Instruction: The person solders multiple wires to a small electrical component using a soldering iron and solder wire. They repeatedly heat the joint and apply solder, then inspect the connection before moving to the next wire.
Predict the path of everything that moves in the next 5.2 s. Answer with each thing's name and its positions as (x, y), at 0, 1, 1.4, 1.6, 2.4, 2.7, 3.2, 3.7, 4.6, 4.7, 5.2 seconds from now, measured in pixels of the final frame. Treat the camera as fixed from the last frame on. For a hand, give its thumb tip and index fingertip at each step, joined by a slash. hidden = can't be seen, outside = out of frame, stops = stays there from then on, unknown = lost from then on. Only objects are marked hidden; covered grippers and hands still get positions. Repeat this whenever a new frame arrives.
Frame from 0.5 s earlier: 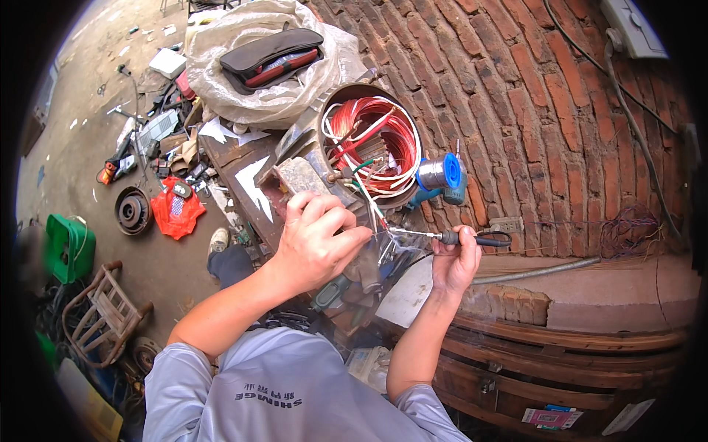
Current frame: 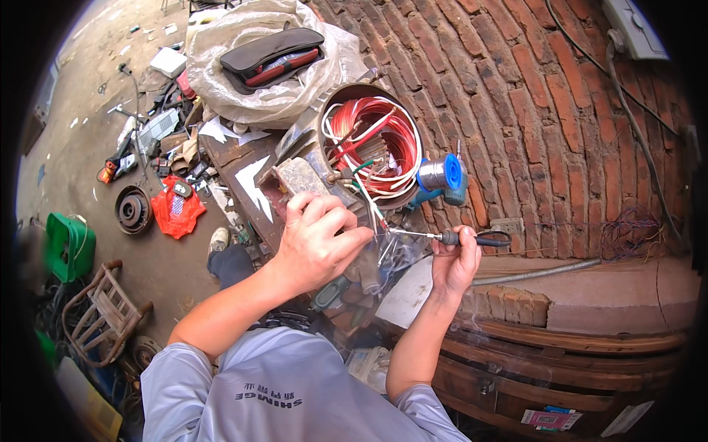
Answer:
black-handled soldering iron: (448, 238) (448, 238) (448, 237) (448, 238) (443, 238) (440, 277) (357, 325) (337, 286) (334, 264) stops
short piece of solder wire: (378, 232) (381, 232) (381, 231) (381, 232) (361, 236) (396, 230) (392, 219) (389, 211) (386, 199) (387, 200) (391, 203)
left hand: (362, 242)/(367, 235) (365, 240)/(370, 234) (366, 239)/(370, 234) (367, 240)/(372, 234) (333, 236)/(351, 221) (355, 212)/(390, 211) (385, 174)/(404, 192) (390, 169)/(400, 176) (385, 175)/(395, 182) (384, 177)/(395, 183) (388, 181)/(395, 187)
right hand: (469, 228)/(457, 228) (468, 230)/(458, 231) (468, 229)/(458, 230) (468, 230)/(457, 230) (461, 231)/(452, 230) (459, 282)/(454, 270) (351, 336)/(363, 332) (322, 293)/(336, 293) (316, 271)/(331, 272) (315, 270)/(331, 271) (319, 270)/(336, 274)

